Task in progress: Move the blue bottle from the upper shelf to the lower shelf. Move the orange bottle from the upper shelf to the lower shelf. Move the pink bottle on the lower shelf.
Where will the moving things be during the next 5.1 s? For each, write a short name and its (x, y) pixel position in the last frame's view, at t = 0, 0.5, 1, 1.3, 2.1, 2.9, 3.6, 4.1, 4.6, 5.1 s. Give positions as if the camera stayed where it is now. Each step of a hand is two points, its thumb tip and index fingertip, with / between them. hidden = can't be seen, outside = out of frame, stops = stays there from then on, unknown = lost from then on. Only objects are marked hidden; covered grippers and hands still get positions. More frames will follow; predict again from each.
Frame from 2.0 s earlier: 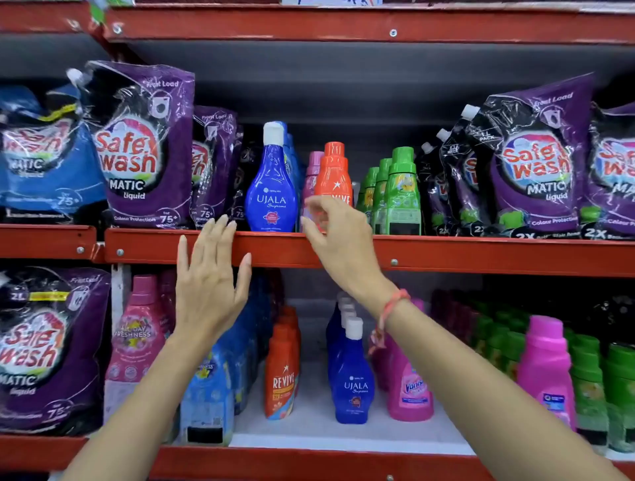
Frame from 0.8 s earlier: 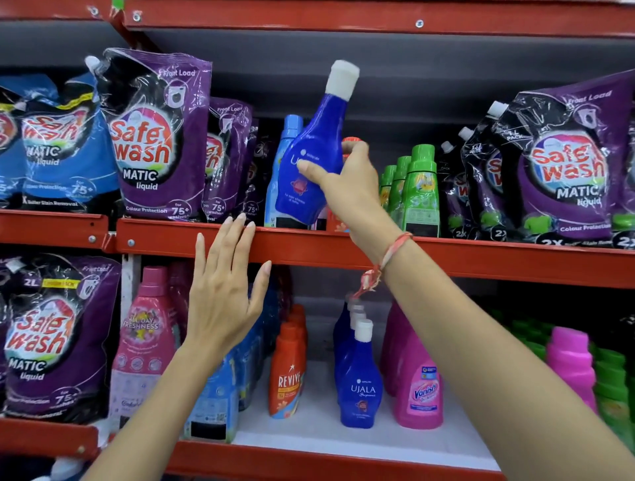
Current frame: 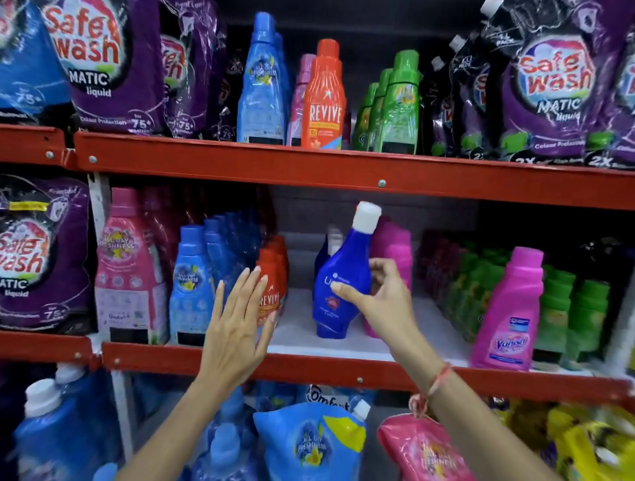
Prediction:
dark blue Ujala bottle with white cap: (345, 278) (343, 309) stops
orange Revive bottle: (323, 99) (323, 99) (323, 99) (323, 99) (324, 99) (329, 165) (277, 304) (268, 303) (268, 309) (268, 309)
left hand: (272, 313)/(263, 276) (264, 338)/(253, 307) (262, 360)/(253, 332) (259, 364)/(252, 339) (258, 360)/(252, 350) (258, 363)/(253, 348) (261, 364)/(251, 345) (261, 366)/(249, 343) (261, 361)/(249, 352) (262, 359)/(249, 358)
right hand: (334, 287)/(360, 267) (331, 319)/(357, 301) (335, 323)/(355, 303) (347, 235)/(347, 234) (304, 117)/(330, 123) (313, 186)/(333, 180) (262, 318)/(289, 303) (255, 321)/(282, 306) (374, 314)/(374, 313) (473, 331)/(543, 331)

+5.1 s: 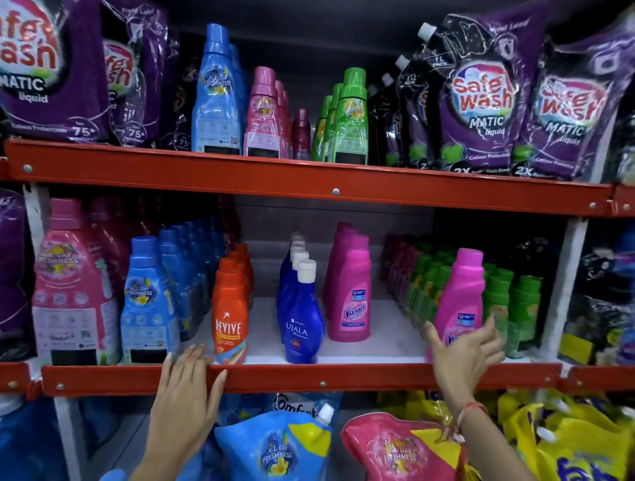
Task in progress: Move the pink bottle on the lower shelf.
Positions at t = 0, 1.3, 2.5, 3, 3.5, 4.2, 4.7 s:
pink Vanish bottle: (459, 309) (373, 305) stops
left hand: (222, 371)/(210, 372) (224, 370)/(211, 372) (173, 318)/(213, 327) (184, 319)/(211, 338) (279, 312)/(290, 329) (269, 308)/(290, 329) (286, 315)/(301, 315)
right hand: (427, 328)/(487, 324) (358, 316)/(394, 304) (235, 306)/(231, 325) (234, 322)/(225, 336) (325, 322)/(319, 317) (318, 324)/(309, 343) (406, 306)/(391, 308)

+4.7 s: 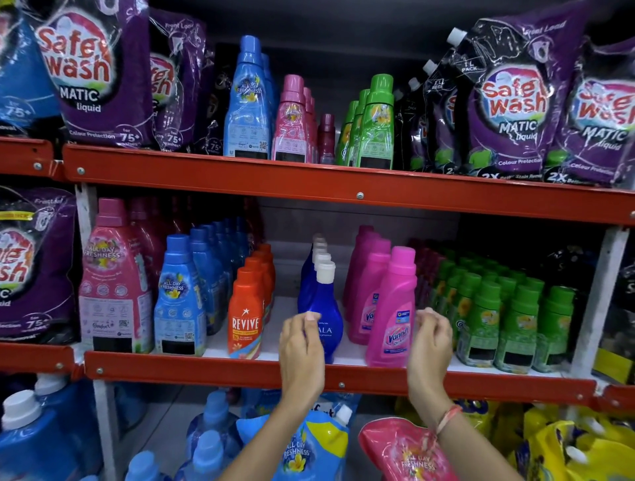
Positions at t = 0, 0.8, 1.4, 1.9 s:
left hand: (308, 314)/(322, 316) (374, 309)/(370, 322) (370, 312)/(377, 330) (375, 334)/(365, 331)
right hand: (428, 311)/(413, 313) (416, 306)/(389, 326) (410, 311)/(392, 331) (398, 315)/(383, 325)

